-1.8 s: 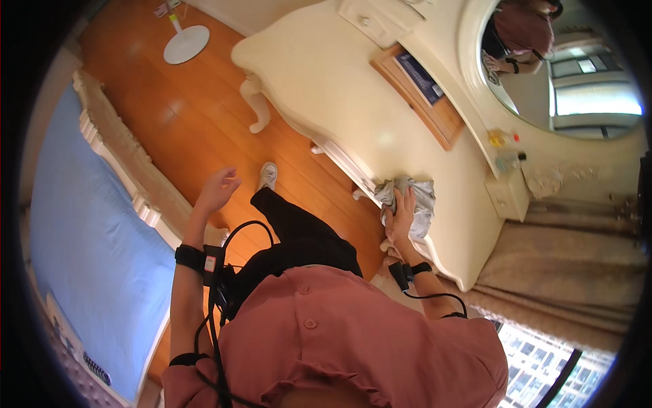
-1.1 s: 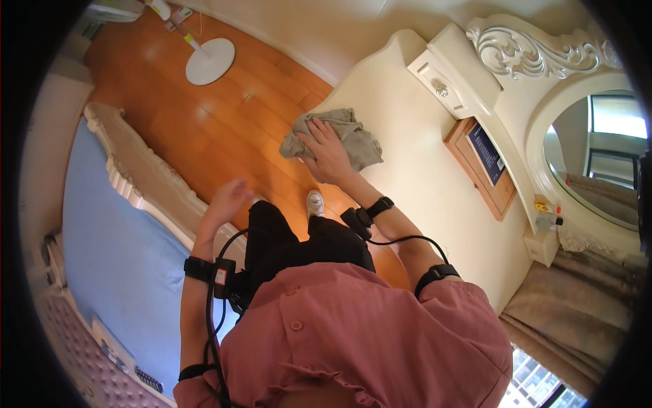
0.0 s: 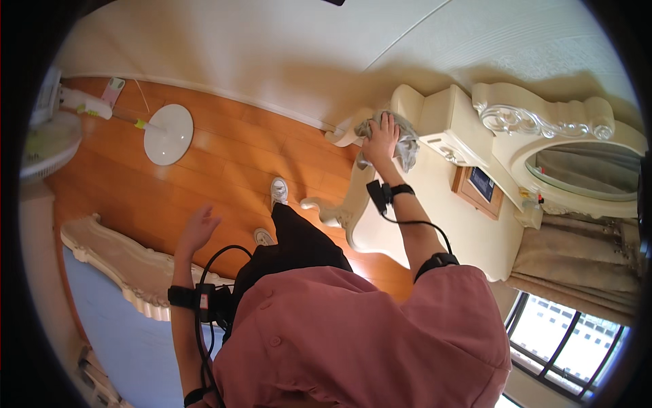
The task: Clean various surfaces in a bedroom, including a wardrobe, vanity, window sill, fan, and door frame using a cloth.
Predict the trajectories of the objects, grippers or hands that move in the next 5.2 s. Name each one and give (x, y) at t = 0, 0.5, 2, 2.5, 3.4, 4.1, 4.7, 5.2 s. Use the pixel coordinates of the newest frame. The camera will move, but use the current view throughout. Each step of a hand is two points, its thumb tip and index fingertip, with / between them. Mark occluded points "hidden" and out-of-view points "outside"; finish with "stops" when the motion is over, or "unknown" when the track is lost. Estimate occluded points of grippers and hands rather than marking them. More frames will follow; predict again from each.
grey cleaning cloth: (393, 141) (406, 105) (413, 251) (465, 254) (489, 269) (492, 274) (474, 309) (496, 352)
left hand: (217, 219)/(210, 206) (218, 183)/(211, 172) (371, 234)/(373, 191) (358, 234)/(372, 189) (447, 266)/(469, 231) (445, 261)/(468, 226) (460, 275)/(480, 249) (510, 289)/(525, 270)
right hand: (367, 138)/(371, 122) (384, 101)/(391, 89) (405, 263)/(413, 251) (451, 266)/(465, 252) (477, 276)/(490, 264) (483, 275)/(498, 270) (475, 320)/(474, 310) (498, 347)/(497, 349)

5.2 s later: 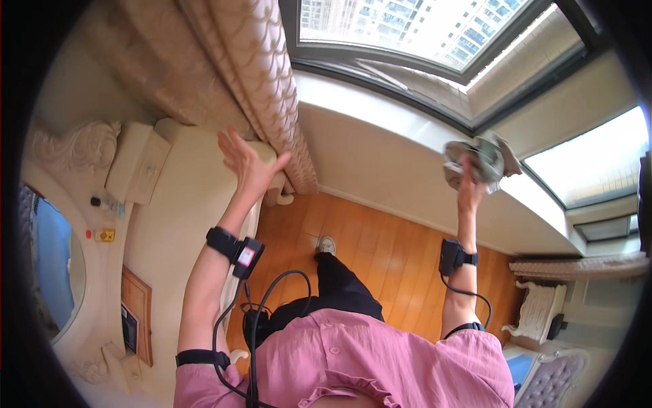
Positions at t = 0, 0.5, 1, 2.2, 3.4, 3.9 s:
grey cleaning cloth: (479, 163) (318, 91) (286, 80) (516, 184) (572, 240) (580, 250)
left hand: (286, 161)/(231, 131) (180, 60)/(139, 66) (193, 71)/(161, 76) (511, 209)/(521, 196) (558, 237)/(565, 230) (559, 246)/(564, 227)
right hand: (463, 161)/(473, 152) (283, 110)/(298, 93) (260, 103)/(268, 81) (504, 186)/(507, 179) (568, 242)/(572, 235) (580, 246)/(581, 247)

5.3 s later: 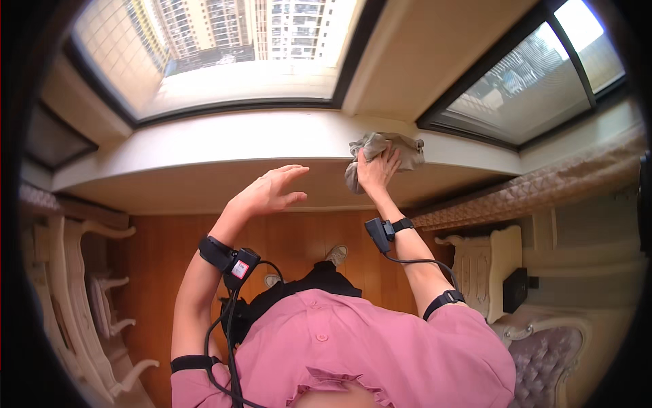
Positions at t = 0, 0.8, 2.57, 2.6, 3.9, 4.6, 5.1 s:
grey cleaning cloth: (385, 156) (185, 140) (79, 156) (79, 154) (81, 324) (99, 373) (96, 368)
left hand: (304, 197)/(305, 167) (200, 270)/(191, 257) (95, 284)/(97, 290) (96, 287)/(98, 293) (122, 385)/(126, 389) outside outside
right hand: (359, 151)/(386, 142) (187, 161)/(167, 149) (80, 171)/(73, 167) (80, 171)/(73, 167) (91, 339)/(82, 332) (108, 380)/(103, 380) (103, 377)/(96, 372)

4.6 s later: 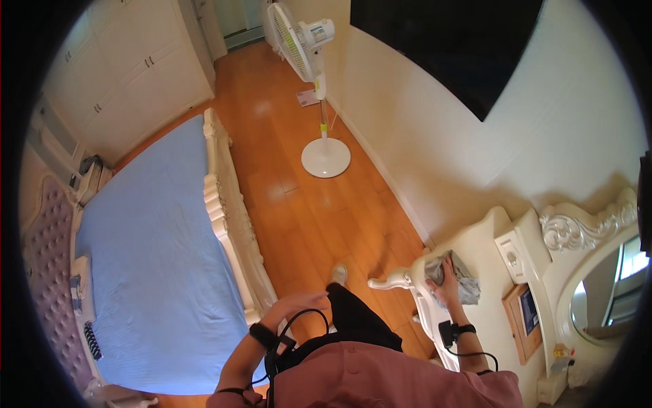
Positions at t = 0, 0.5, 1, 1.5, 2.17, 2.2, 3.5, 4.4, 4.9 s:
grey cleaning cloth: (453, 277) (464, 263) (281, 145) (253, 142) (259, 131) (256, 131) (255, 135) (250, 123) (245, 124)
left hand: (324, 307)/(325, 294) (311, 220)/(312, 213) (296, 140)/(297, 133) (256, 130)/(257, 122) (268, 122)/(269, 117) (268, 123)/(269, 117) (270, 121)/(269, 123) (259, 114)/(263, 103) (262, 117)/(265, 107)
right hand: (429, 283)/(444, 260) (449, 243)/(465, 237) (285, 146)/(286, 139) (252, 137)/(255, 138) (256, 128)/(259, 131) (256, 128)/(258, 131) (255, 131)/(254, 131) (260, 119)/(254, 121) (249, 120)/(246, 120)

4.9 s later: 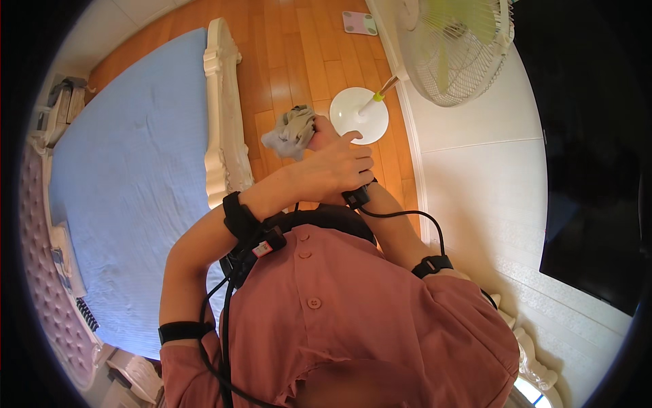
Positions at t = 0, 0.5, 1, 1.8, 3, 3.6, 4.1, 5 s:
grey cleaning cloth: (290, 132) (288, 120) (408, 161) (483, 16) outside (429, 125) (377, 15) outside
left hand: (348, 195)/(360, 183) (333, 195)/(364, 155) (287, 105)/(296, 85) outside outside outside outside outside
right hand: (298, 126)/(292, 122) (309, 120)/(304, 109) (443, 157)/(426, 137) (470, 41)/outside outside (431, 124)/(439, 140) (392, 21)/(393, 12) outside

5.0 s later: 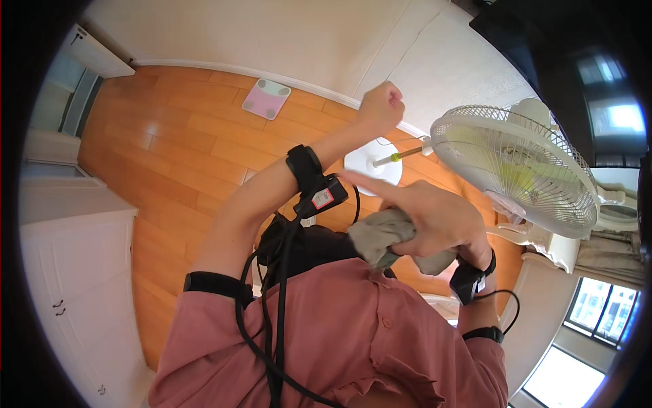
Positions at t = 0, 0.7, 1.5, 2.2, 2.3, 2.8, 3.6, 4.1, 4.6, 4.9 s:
grey cleaning cloth: (392, 240) (440, 201) (480, 97) (525, 125) (489, 122) (432, 123) (530, 133) (442, 125) (468, 137) (473, 135)
left hand: (398, 101)/(397, 98) (429, 128)/(427, 137) (484, 124)/(479, 83) (507, 149)/(537, 125) (480, 145)/(504, 116) (417, 128)/(441, 117) (526, 123)/(535, 141) (457, 128)/(453, 132) (475, 137)/(483, 148) (482, 132)/(483, 144)
right hand: (398, 241)/(354, 171) (448, 205)/(447, 168) (578, 251)/(596, 235) (602, 197)/(601, 181) (603, 202)/(602, 184) (607, 230)/(604, 206) (606, 232)/(601, 216) (604, 240)/(600, 225) (586, 216)/(602, 217) (586, 210)/(602, 213)

